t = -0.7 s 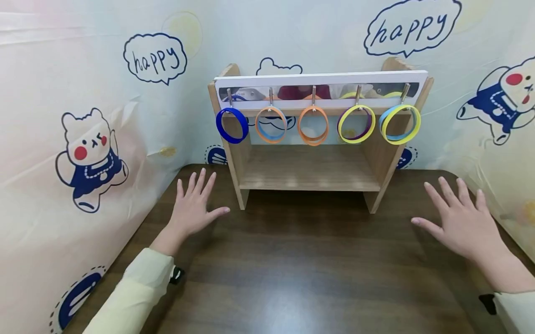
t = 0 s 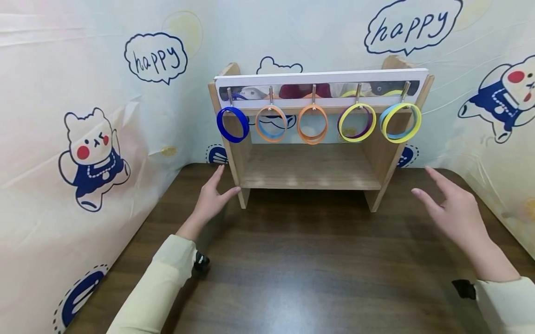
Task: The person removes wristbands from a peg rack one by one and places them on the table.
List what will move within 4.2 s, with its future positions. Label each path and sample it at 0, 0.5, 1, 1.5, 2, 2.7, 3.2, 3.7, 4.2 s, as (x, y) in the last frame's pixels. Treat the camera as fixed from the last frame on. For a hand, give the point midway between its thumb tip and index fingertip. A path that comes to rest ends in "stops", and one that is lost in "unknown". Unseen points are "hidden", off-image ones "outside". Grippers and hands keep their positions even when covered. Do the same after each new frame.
right hand: (414, 178) (420, 161) (420, 143) (415, 129) (404, 128) (406, 128) (416, 126) (422, 120) (424, 114)

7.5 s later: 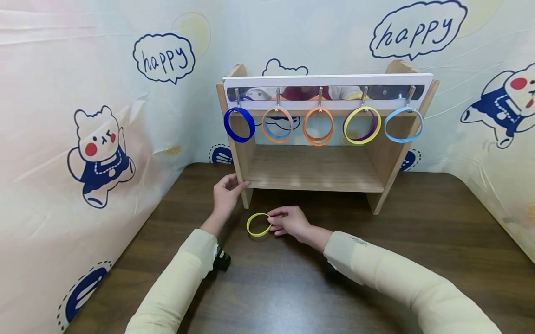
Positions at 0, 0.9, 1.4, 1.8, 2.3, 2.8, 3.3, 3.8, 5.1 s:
right hand: (260, 218) (260, 222) (260, 222) (261, 223) (264, 222) (275, 217) (294, 203) (325, 188) (407, 135)

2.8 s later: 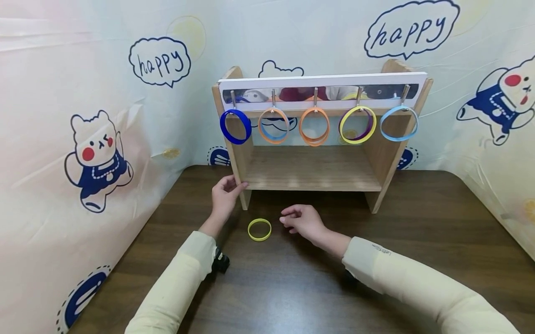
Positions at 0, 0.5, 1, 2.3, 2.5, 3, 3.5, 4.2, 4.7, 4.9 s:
light blue wristband: (399, 123) (399, 123) (399, 123) (399, 123) (399, 123) (401, 124) (403, 121) (412, 114) (402, 126) (391, 136)
right hand: (273, 218) (292, 203) (323, 188) (403, 133) (403, 132) (407, 129) (412, 123) (427, 114) (415, 123) (403, 130)

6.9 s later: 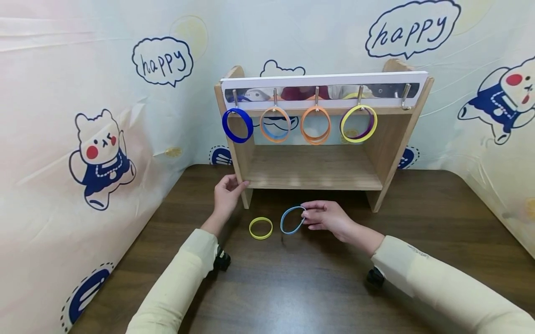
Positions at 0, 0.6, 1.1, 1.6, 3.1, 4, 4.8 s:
light blue wristband: (293, 220) (288, 228) stops
right hand: (295, 211) (288, 219) (288, 218) (287, 220) (287, 222) (296, 202) (326, 172)

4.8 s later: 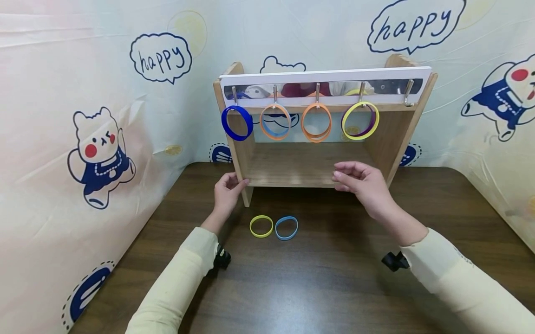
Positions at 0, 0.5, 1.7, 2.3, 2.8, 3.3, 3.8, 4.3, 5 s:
yellow wristband: (360, 121) (360, 121) (359, 121) (360, 122) (362, 121) (364, 119) (347, 145) (334, 170) (323, 197)
right hand: (327, 170) (356, 148) (365, 124) (362, 125) (368, 121) (374, 116) (356, 139) (341, 165) (327, 193)

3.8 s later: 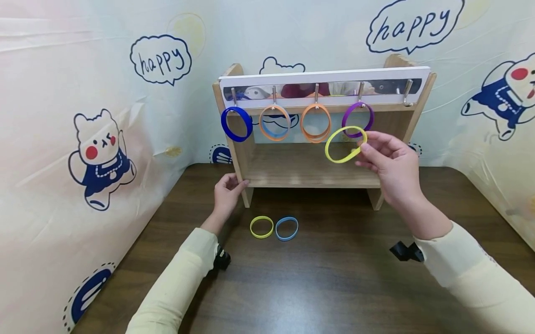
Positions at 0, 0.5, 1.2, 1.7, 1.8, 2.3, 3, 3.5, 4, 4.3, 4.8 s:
yellow wristband: (346, 145) (334, 170) (323, 198) (320, 214) (321, 218) (317, 227) (316, 230) stops
right hand: (355, 139) (341, 165) (327, 193) (325, 210) (325, 213) (322, 222) (319, 225) stops

